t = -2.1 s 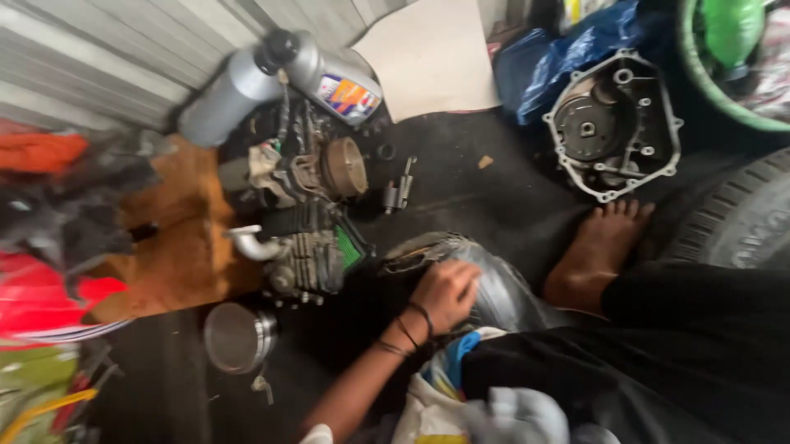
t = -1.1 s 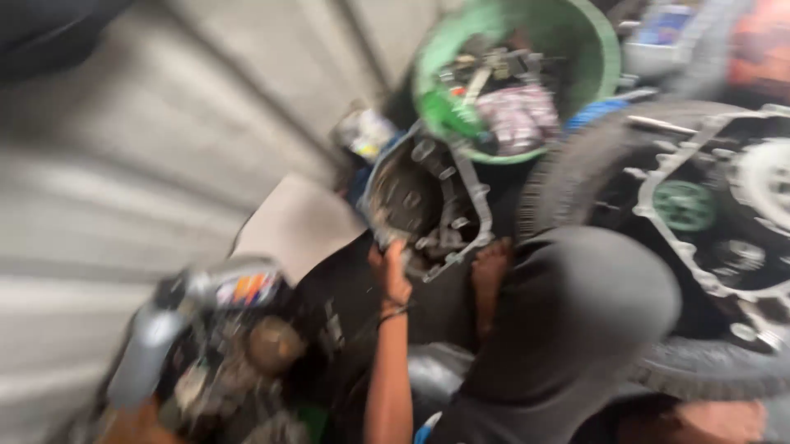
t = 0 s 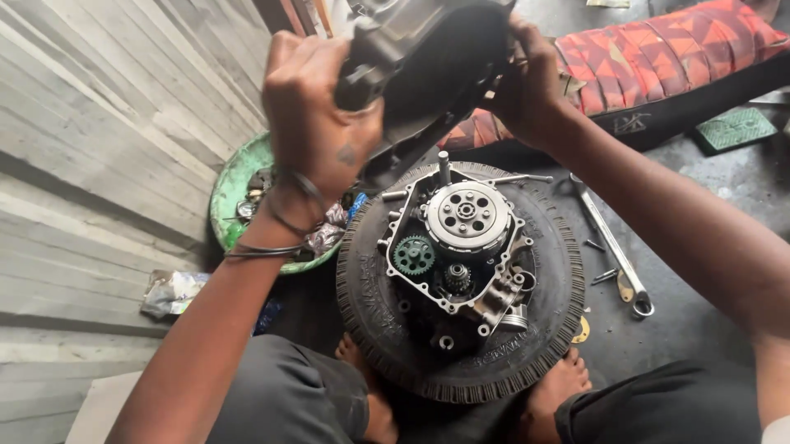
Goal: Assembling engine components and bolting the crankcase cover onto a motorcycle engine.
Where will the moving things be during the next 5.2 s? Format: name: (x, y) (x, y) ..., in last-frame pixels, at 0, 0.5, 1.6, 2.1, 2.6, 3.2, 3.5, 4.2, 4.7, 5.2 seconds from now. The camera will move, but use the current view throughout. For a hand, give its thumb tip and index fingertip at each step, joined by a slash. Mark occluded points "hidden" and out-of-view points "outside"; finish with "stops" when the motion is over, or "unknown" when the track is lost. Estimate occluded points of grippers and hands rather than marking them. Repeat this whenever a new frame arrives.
silver crankcase cover: (426, 80) (433, 108) (419, 152) (420, 174) (435, 195) (445, 221) (438, 219) (445, 214) (429, 229) (435, 240)
long double-ended ring wrench: (611, 244) (611, 244) (611, 244) (611, 244) (611, 244) (611, 244) (611, 244) (611, 244) (587, 232) (601, 250)
left hand: (367, 83)/(356, 46) (405, 158)/(395, 105) (441, 176)/(442, 150) (475, 192)/(470, 171) (498, 230)/(483, 218) (424, 161)/(401, 140) (397, 190)/(403, 189) (409, 179)/(420, 186) (398, 188)/(407, 197) (421, 191)/(407, 176)
right hand: (517, 17)/(470, 21) (488, 65)/(437, 75) (468, 115)/(446, 134) (455, 125)/(432, 137) unknown

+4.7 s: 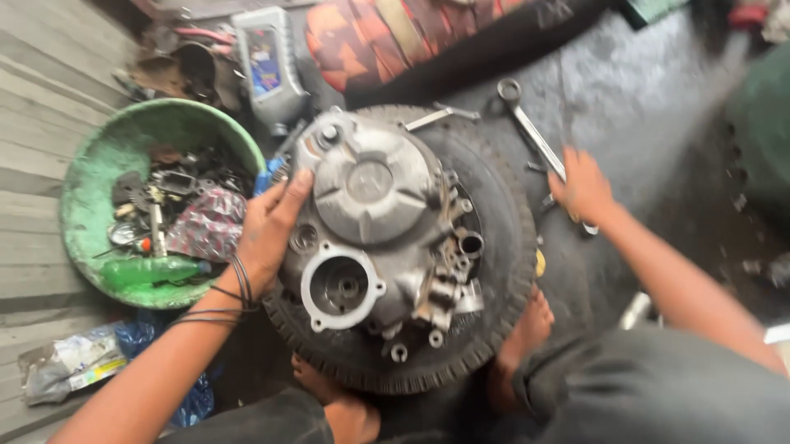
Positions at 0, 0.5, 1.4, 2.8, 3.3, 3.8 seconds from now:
silver crankcase cover: (358, 222) (367, 231) (357, 187) stops
long double-ended ring wrench: (543, 150) (556, 169) (699, 154) (600, 206) stops
stepped steel shaft tool: (636, 311) (636, 311) (636, 311) hidden (524, 22) (371, 44)
left hand: (302, 175)/(321, 177) (334, 171)/(313, 148) (358, 169)/(318, 112) (363, 149)/(279, 124) (367, 174)/(290, 135) (368, 183)/(277, 166)
right hand: (550, 174)/(563, 145) (559, 197)/(563, 206) (656, 185)/(659, 204) (702, 250)/(699, 233) outside outside

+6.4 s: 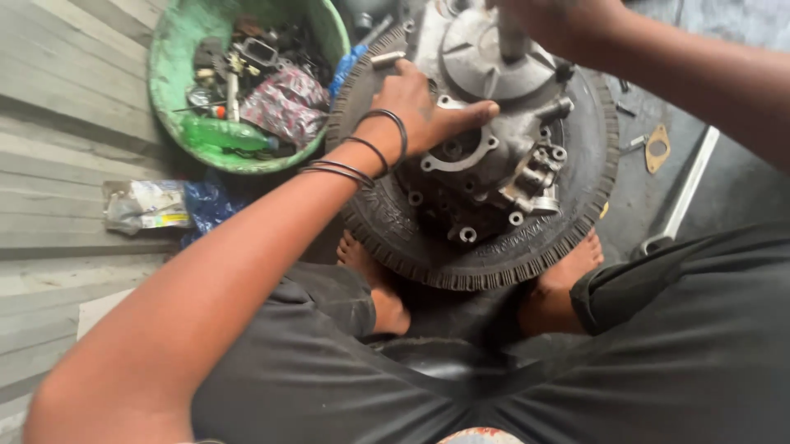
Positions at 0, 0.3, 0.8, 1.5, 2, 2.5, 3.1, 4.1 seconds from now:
stepped steel shaft tool: (513, 31) outside (589, 53) (604, 39) outside outside outside hidden
left hand: (496, 116)/(393, 58) (496, 150)/(403, 54) (481, 166)/(407, 51) (462, 159)/(407, 42) (464, 105)/(390, 62) (468, 97)/(412, 60) (426, 53)/(412, 61) (406, 74)/(391, 105)
right hand: (501, 5)/(516, 19) (526, 24)/(540, 48) (542, 32)/(548, 50) (535, 102)/(536, 87) outside outside outside unknown

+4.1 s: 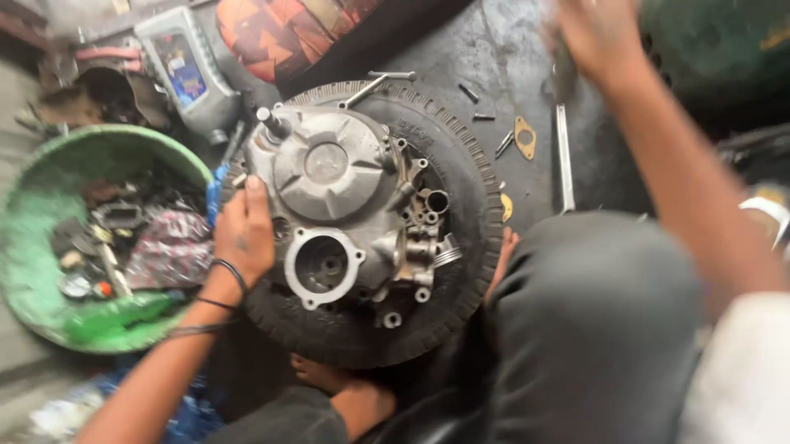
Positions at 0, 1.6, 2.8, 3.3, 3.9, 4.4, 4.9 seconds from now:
dark steel bolt: (505, 143) (491, 134) hidden hidden hidden hidden hidden
dark steel bolt: (484, 117) (484, 117) (474, 92) hidden hidden hidden hidden
dark steel bolt: hidden (482, 118) (482, 118) (482, 118) (467, 158) hidden hidden

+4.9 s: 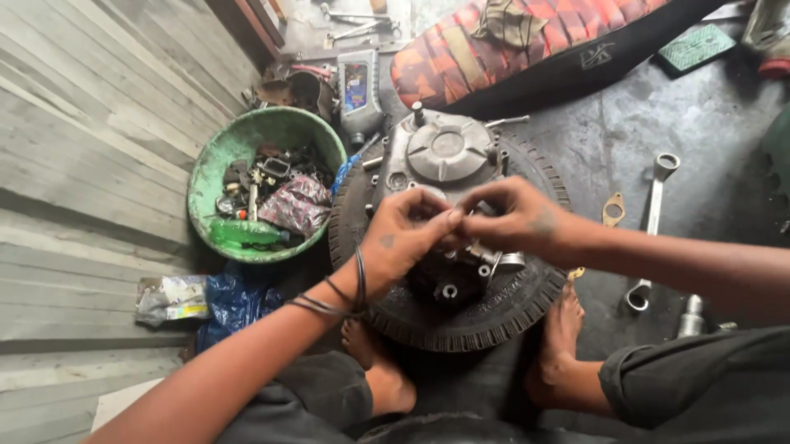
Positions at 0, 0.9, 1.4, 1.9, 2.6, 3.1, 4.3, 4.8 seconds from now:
dark steel bolt: hidden (474, 170) (490, 193) (504, 207) (506, 217) (506, 203) (517, 210) (517, 210)
dark steel bolt: hidden hidden hidden hidden hidden hidden (551, 162) (532, 160)
left hand: (453, 215)/(452, 216) (434, 285)/(450, 263) (432, 272)/(435, 266) (430, 278)/(443, 264) (425, 282)/(443, 266) (448, 265)/(451, 260) (427, 217)/(427, 206) (433, 237)/(435, 219)
right hand: (456, 229)/(452, 235) (491, 171)/(472, 168) (504, 196)/(494, 192) (519, 208)/(519, 213) (518, 215)/(524, 221) (521, 198)/(527, 205) (544, 148)/(540, 146) (533, 146)/(535, 147)

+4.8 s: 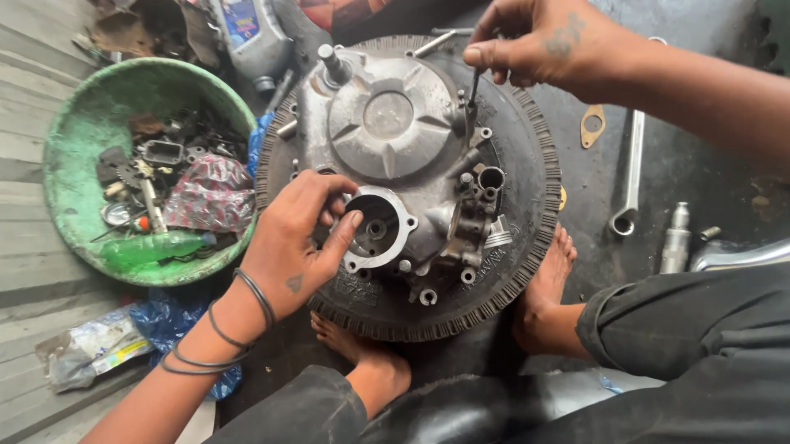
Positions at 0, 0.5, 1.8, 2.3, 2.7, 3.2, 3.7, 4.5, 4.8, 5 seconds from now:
dark steel bolt: (475, 84) (469, 96) (446, 107) stops
dark steel bolt: hidden hidden outside (324, 38) (326, 49) (332, 54) (333, 54) (332, 67) (331, 43) hidden
dark steel bolt: hidden hidden hidden hidden hidden (425, 55) (405, 62) (398, 85) (413, 75) hidden
left hand: (357, 220)/(354, 193) (357, 208)/(348, 188) (344, 17)/outside (315, 24)/(312, 21) (321, 47)/(321, 42) (325, 56)/(321, 49) (306, 70)/(327, 61) (322, 73)/(329, 64) (329, 44)/(334, 30) (377, 17)/outside
right hand: (474, 62)/(477, 62) (479, 107)/(481, 90) (363, 15)/(355, 30) (429, 37)/(412, 51) (425, 45)/(420, 65) (430, 42)/(414, 50) (426, 70)/(408, 53) (448, 91)/(394, 81) (432, 58)/(398, 48) (450, 27)/(410, 24)

